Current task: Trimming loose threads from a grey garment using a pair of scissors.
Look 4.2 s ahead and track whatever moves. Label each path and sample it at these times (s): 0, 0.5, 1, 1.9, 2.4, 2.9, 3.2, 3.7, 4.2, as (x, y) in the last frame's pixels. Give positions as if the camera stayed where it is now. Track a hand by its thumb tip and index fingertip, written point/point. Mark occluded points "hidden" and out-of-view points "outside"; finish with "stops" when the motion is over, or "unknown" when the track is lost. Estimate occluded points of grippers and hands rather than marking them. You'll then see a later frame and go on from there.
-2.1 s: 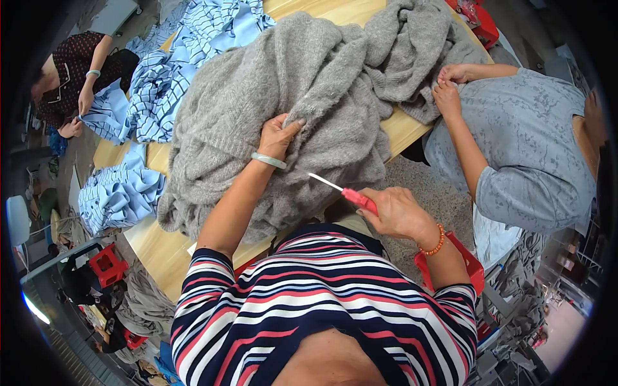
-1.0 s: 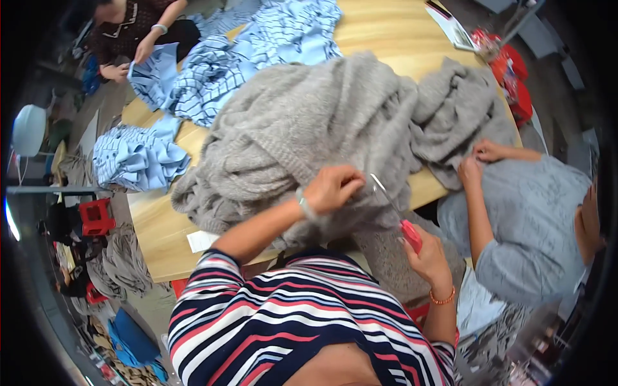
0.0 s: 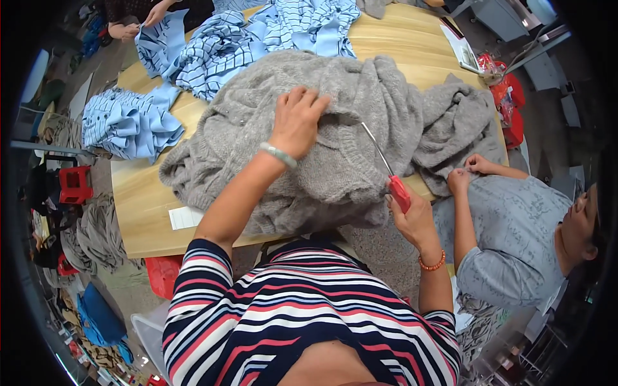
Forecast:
red-handled thread trimmer: (395, 183) (406, 182) (415, 180) (411, 183) (410, 194) (396, 196) (388, 200) (369, 166) (389, 162)
grey knitted cardigan: (343, 135) (359, 132) (368, 125) (373, 131) (372, 133) (356, 135) (345, 130) (347, 126) (353, 120)
left hand: (313, 114)/(326, 102) (342, 126)/(350, 138) (349, 109)/(344, 113) (355, 138)/(355, 133) (348, 137)/(343, 136) (337, 144)/(333, 150) (305, 112)/(307, 117) (309, 110)/(311, 113) (333, 115)/(328, 119)
right hand: (394, 200)/(393, 183) (405, 198)/(406, 182) (415, 195)/(417, 182) (416, 203)/(416, 189) (416, 207)/(413, 191) (402, 212)/(400, 195) (391, 217)/(390, 199) (378, 188)/(382, 177) (392, 182)/(393, 164)

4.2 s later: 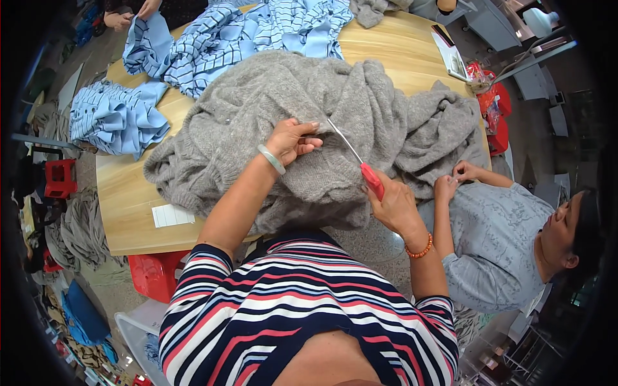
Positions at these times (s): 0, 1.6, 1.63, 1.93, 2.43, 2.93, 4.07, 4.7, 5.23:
red-handled thread trimmer: (367, 170) (373, 163) (372, 163) (374, 172) (377, 176) (374, 197) (431, 197) (437, 215) (334, 189)
grey knitted cardigan: (333, 127) (352, 112) (352, 112) (349, 120) (352, 120) (345, 124) (392, 123) (448, 114) (417, 113)
grey knitted cardigan: hidden hidden hidden hidden hidden hidden hidden (340, 117) (283, 139)
left hand: (314, 121)/(309, 125) (327, 145)/(330, 143) (325, 138)/(328, 136) (330, 120)/(335, 124) (335, 118)/(337, 123) (341, 143)/(328, 123) (402, 110)/(411, 106) (490, 143)/(488, 131) (248, 171)/(234, 147)
right hand: (369, 190)/(370, 172) (375, 180)/(371, 160) (375, 180)/(372, 160) (375, 188)/(374, 170) (382, 192)/(383, 176) (380, 210)/(375, 195) (428, 208)/(429, 195) (430, 223)/(428, 212) (337, 202)/(331, 186)

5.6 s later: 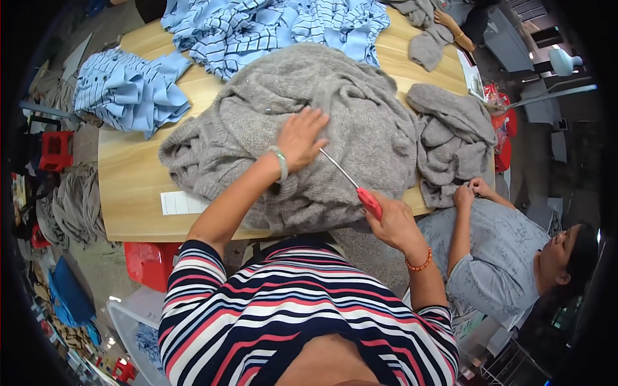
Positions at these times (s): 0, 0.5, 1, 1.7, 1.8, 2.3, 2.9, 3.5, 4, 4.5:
red-handled thread trimmer: (363, 195) (381, 169) (358, 214) (378, 185) (382, 183) (406, 211) (510, 135) (422, 198) (398, 222) (382, 202)
grey knitted cardigan: (343, 135) (348, 139) (343, 147) (320, 152) (322, 156) (329, 139) (392, 144) (363, 144) (358, 136) (346, 137)
left hand: (323, 140)/(324, 114) (326, 156)/(331, 137) (290, 189)/(298, 170) (324, 232)/(335, 219) (304, 197)/(312, 177) (380, 232)/(393, 202) (321, 202)/(323, 185) (331, 185)/(343, 158) (348, 179)/(356, 164) (328, 171)/(338, 144)
right hand: (370, 211)/(369, 195) (391, 187)/(394, 178) (368, 233)/(366, 216) (372, 205)/(368, 185) (377, 202)/(374, 184) (387, 229)/(386, 214) (487, 140)/(489, 131) (416, 210)/(418, 195) (402, 239)/(404, 225) (389, 220)/(388, 204)

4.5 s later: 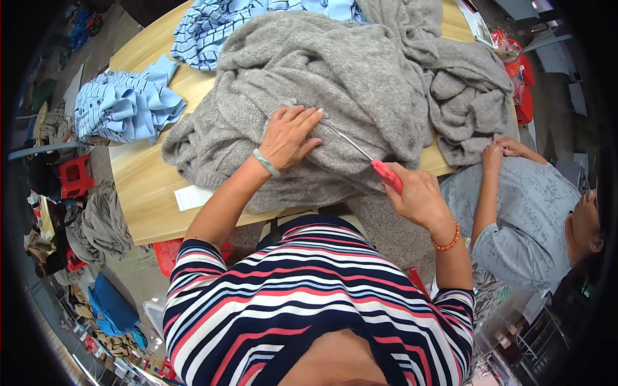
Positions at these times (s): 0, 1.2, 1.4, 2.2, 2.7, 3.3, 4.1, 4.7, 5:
red-handled thread trimmer: (379, 166) (333, 136) (324, 121) (365, 166) (387, 172) (452, 142) (498, 118) (362, 138) (375, 138)
grey knitted cardigan: (328, 101) (316, 85) (317, 84) (320, 83) (341, 88) (408, 76) (472, 97) stops
grey knitted cardigan: hidden hidden hidden hidden hidden hidden (369, 88) (350, 94) (353, 87)
left hand: (316, 141)/(320, 111) (252, 75)/(246, 71) (254, 81)/(256, 78) (252, 88)/(239, 77) (319, 47)/(308, 23) (558, 109)/(559, 106) (372, 127)/(377, 101) (261, 115)/(273, 89) (253, 95)/(266, 80)
right hand: (388, 186)/(385, 167) (344, 153)/(340, 136) (336, 144)/(334, 125) (370, 183)/(366, 165) (398, 189)/(394, 173) (490, 133)/(489, 130) (490, 126)/(489, 130) (361, 160)/(372, 133) (379, 155)/(386, 136)

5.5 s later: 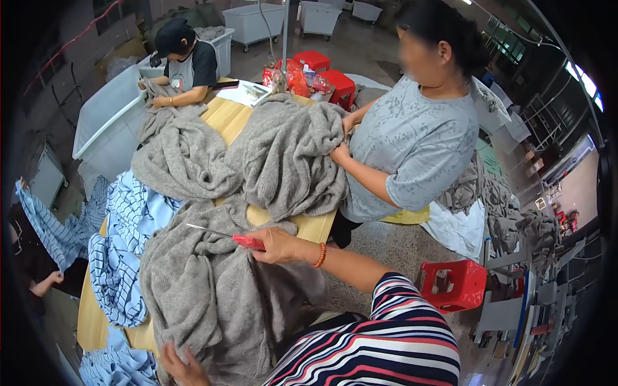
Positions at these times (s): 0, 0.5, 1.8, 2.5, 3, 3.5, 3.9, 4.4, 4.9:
red-handled thread trimmer: (240, 239) (257, 235) (194, 343) (217, 365) (215, 367) (218, 373) outside (211, 384) outside
grey knitted cardigan: (212, 285) (216, 291) (184, 374) (191, 361) (189, 357) (188, 368) (189, 375) (188, 377) (191, 383)
left hand: (191, 350)/(170, 342) (195, 351)/(179, 339) outside (181, 376)/(184, 373) (189, 376)/(192, 373) outside/(195, 383) outside outside outside
right hand: (255, 252)/(247, 243) (265, 257)/(253, 236) (206, 349)/(199, 343) (229, 368)/(223, 362) (228, 372)/(223, 364) (230, 376)/(219, 371) outside/(218, 381) outside/(218, 384) outside

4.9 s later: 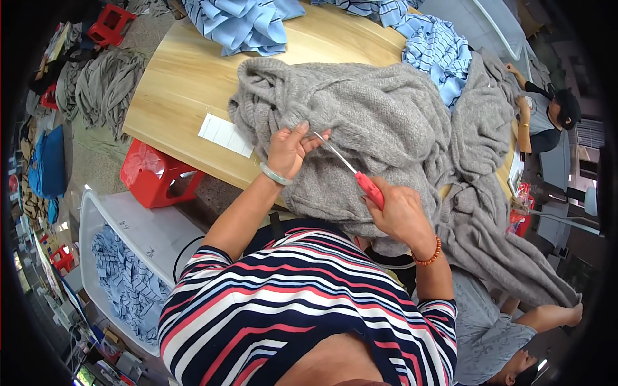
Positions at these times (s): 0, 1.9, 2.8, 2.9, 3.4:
red-handled thread trimmer: (363, 179) (459, 194) (443, 200) (446, 197) (449, 203)
grey knitted cardigan: (352, 130) (389, 133) (419, 147) (419, 146) (420, 152)
left hand: (303, 123)/(313, 122) (371, 43)/(368, 44) (417, 125)/(415, 110) (419, 131)/(417, 115) (409, 132)/(416, 129)
right hand: (371, 201)/(371, 182) (449, 203)/(453, 189) (444, 217)/(446, 203) (445, 218)/(446, 206) (450, 223)/(453, 212)

